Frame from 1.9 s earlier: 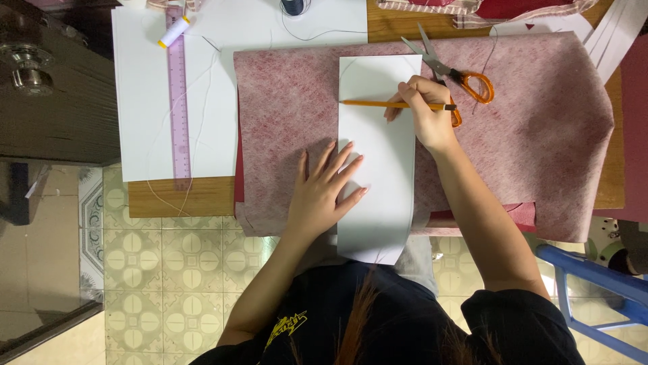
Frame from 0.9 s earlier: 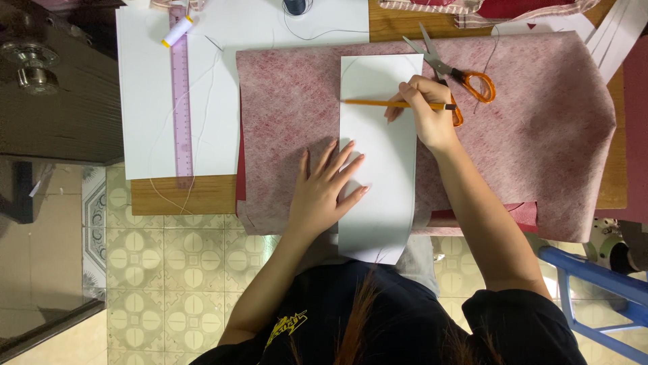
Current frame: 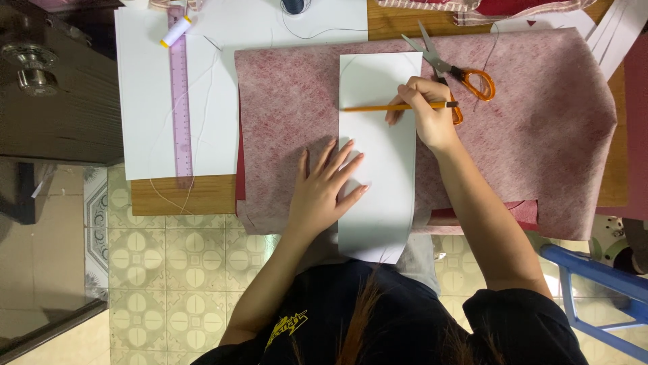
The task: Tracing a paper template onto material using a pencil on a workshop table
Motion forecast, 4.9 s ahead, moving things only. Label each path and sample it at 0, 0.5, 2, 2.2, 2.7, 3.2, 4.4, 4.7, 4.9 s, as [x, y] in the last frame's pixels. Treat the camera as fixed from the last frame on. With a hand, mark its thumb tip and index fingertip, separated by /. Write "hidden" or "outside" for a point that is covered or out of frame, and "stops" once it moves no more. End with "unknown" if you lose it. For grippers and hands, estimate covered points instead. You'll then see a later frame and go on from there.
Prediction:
orange pencil: [399, 107] [399, 108] [399, 114] [403, 109] [444, 65] [503, 58] [469, 66] stops
left hand: [366, 188]/[363, 156] [367, 188]/[363, 156] [366, 189]/[362, 156] [366, 189]/[363, 156] [362, 182]/[361, 150] [360, 180]/[359, 150] stops
right hand: [399, 88]/[396, 111] [398, 87]/[396, 112] [396, 93]/[394, 116] [404, 87]/[401, 110] [460, 56]/[446, 62] [554, 60]/[494, 39] [447, 42]/[453, 70] stops

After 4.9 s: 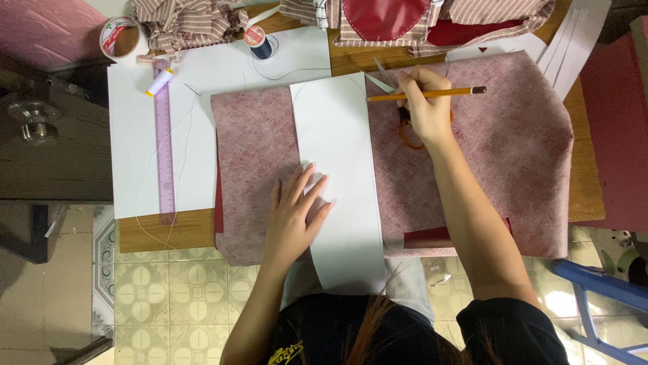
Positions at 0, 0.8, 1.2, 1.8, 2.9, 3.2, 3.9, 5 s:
orange pencil: [425, 94] [430, 98] [404, 113] [359, 116] [359, 118] [358, 114] [360, 119] [358, 114]
right hand: [401, 74]/[407, 99] [404, 88]/[404, 107] [366, 105]/[382, 115] [353, 115]/[348, 104] [360, 99]/[348, 116] [363, 99]/[349, 114] [362, 102]/[348, 121] [362, 100]/[348, 114]

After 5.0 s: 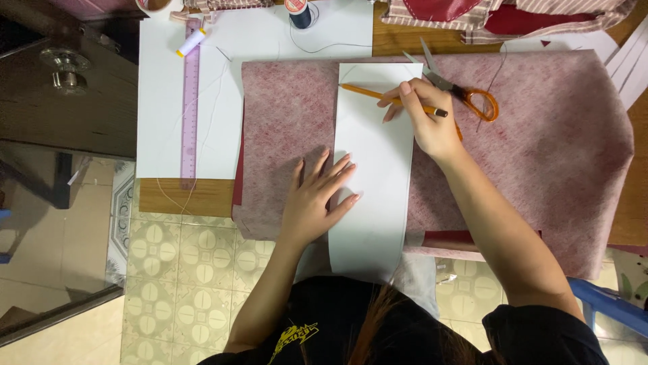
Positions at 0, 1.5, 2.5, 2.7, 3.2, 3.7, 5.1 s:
orange pencil: [394, 100] [394, 112] [412, 108] [392, 105] [391, 104] [394, 99] [393, 120]
right hand: [401, 86]/[382, 99] [402, 87]/[383, 110] [444, 83]/[416, 98] [399, 90]/[393, 105] [394, 82]/[388, 104] [388, 75]/[394, 102] [385, 95]/[381, 117]

